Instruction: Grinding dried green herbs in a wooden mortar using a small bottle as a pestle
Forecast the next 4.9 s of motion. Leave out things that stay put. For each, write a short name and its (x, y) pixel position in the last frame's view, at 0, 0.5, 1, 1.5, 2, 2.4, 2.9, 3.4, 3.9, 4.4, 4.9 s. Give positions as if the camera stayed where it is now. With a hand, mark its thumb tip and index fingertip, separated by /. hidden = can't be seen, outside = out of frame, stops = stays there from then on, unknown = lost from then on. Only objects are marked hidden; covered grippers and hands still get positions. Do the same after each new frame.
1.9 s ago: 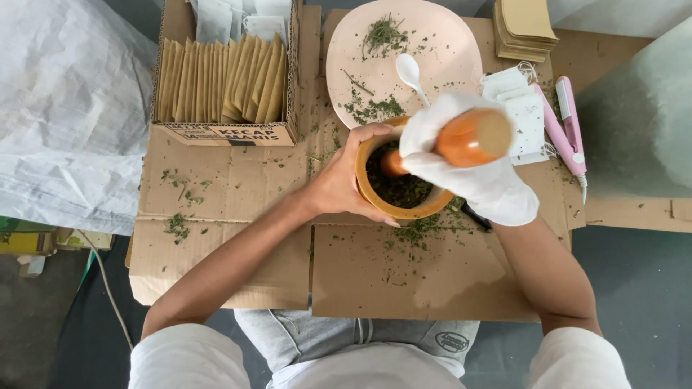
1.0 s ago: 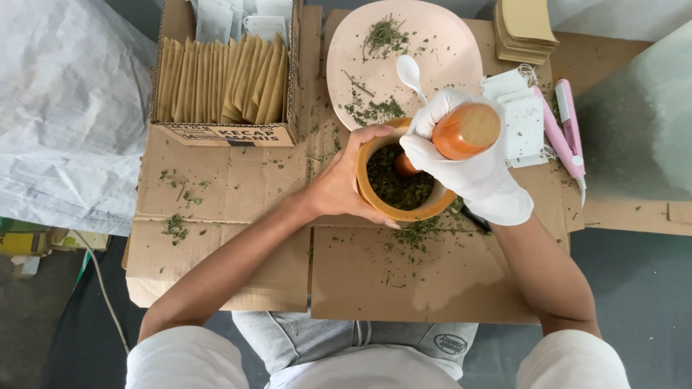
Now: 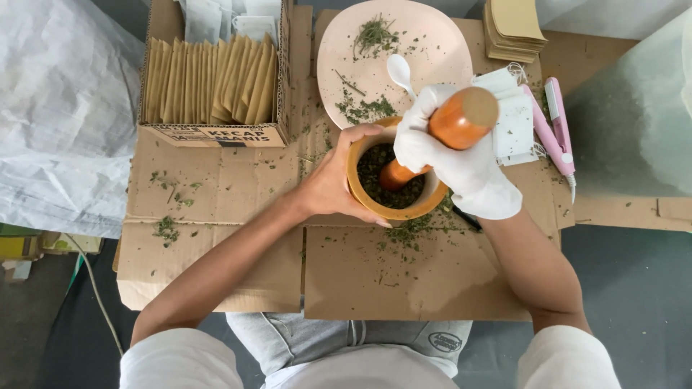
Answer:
orange wooden pestle: (440, 139) (430, 148) (433, 139) (419, 147) (439, 138) (430, 132) (418, 139) (404, 153) (424, 139) (452, 131) (432, 148)
right hand: (410, 139)/(411, 129) (384, 154)/(395, 166) (386, 149)/(405, 162) (377, 152)/(393, 156) (389, 152)/(402, 146) (378, 154)/(388, 138) (369, 146)/(385, 141) (388, 120)/(398, 119) (377, 152)/(392, 144) (428, 118)/(427, 118) (387, 189)/(402, 182)

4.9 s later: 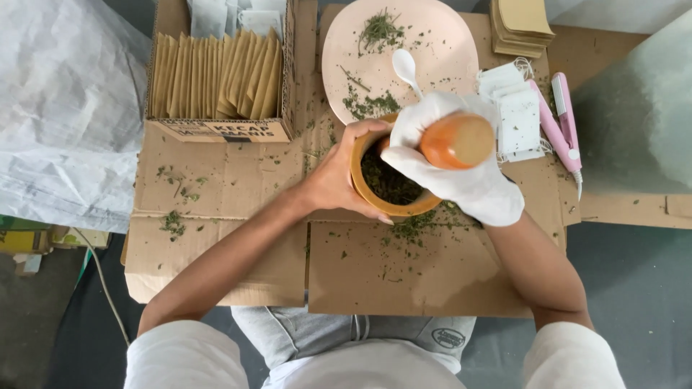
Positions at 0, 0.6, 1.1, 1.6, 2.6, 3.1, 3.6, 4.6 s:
orange wooden pestle: (437, 142) (442, 151) (452, 137) (420, 160) (433, 136) (424, 138) (446, 117) (425, 120)
right hand: (392, 183)/(407, 176) (398, 201)/(411, 179) (424, 171)/(422, 142) (375, 184)/(387, 162) (384, 141)/(405, 146) (378, 157)/(387, 146) (421, 91)/(428, 80) (382, 114)/(400, 113)

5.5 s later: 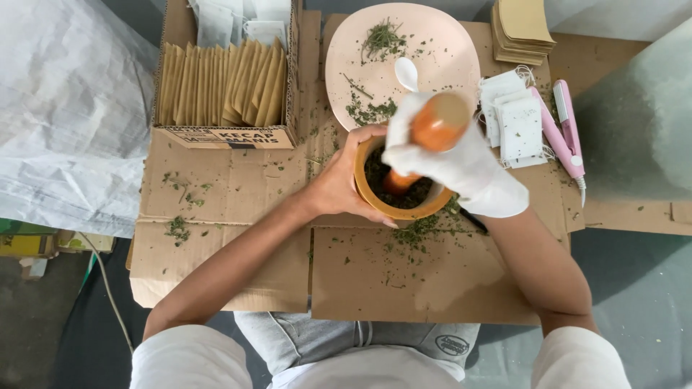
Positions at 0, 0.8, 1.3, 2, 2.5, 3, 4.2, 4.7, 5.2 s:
orange wooden pestle: (427, 143) (422, 143) (438, 134) (418, 151) (404, 160) (426, 147) (429, 149) (430, 135) (451, 129)
right hand: (389, 160)/(398, 153) (376, 156)/(393, 157) (404, 126)/(413, 131) (381, 176)/(395, 162) (364, 175)/(374, 171) (373, 173)/(387, 171) (382, 176)/(401, 162) (384, 149)/(403, 143) (411, 141)/(425, 144)

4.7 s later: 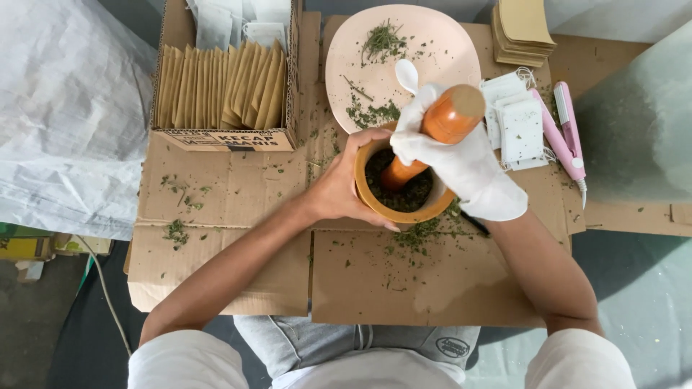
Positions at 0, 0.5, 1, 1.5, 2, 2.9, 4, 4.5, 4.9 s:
orange wooden pestle: (434, 137) (456, 133) (429, 166) (438, 139) (423, 140) (436, 148) (496, 165) (469, 157) (473, 148)
right hand: (386, 152)/(406, 146) (415, 144)/(429, 147) (388, 186)/(393, 161) (376, 161)/(391, 165) (377, 160)/(396, 166) (386, 150)/(402, 155) (505, 142)/(509, 185) (470, 136)/(469, 135) (493, 134)/(488, 154)

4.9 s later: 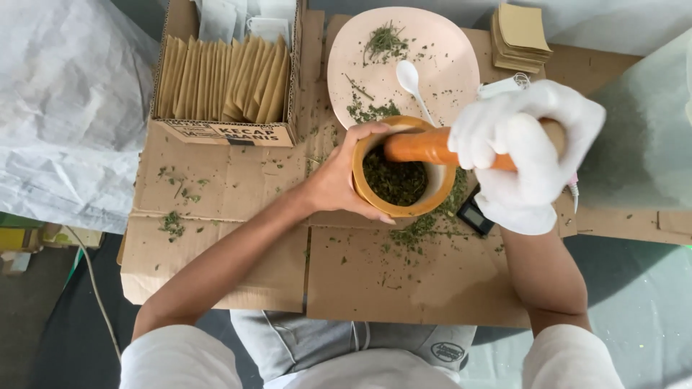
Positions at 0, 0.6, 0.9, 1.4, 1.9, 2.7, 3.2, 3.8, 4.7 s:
orange wooden pestle: (474, 146) (463, 152) (457, 147) (454, 160) (459, 153) (445, 155) (434, 145) (433, 147) (435, 140)
right hand: (493, 132)/(488, 151) (545, 164)/(487, 130) (460, 132)/(466, 131) (456, 140)/(452, 176) (466, 138)/(468, 145) (437, 135)/(445, 155) (395, 161)/(404, 156) (395, 147)/(412, 138) (410, 142)/(424, 145)

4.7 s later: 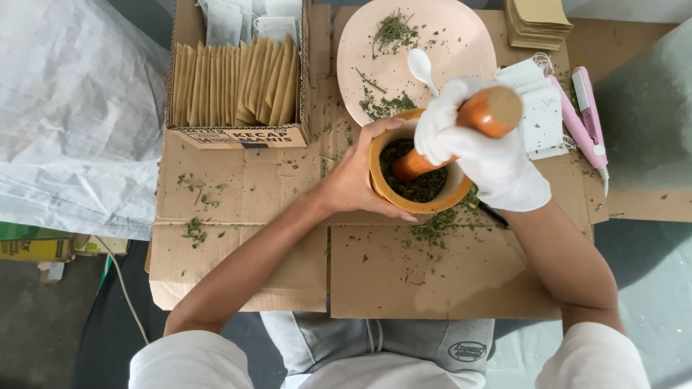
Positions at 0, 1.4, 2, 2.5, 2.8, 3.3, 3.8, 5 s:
orange wooden pestle: (460, 133) (458, 138) (496, 114) (502, 131) (467, 138) (462, 154) stops
right hand: (433, 137)/(448, 139) (414, 143)/(425, 140) (496, 76)/(514, 86) (512, 106)/(507, 116) (447, 139)/(454, 143) (436, 148)/(442, 150) (422, 144)/(429, 143) (416, 173)/(427, 170)

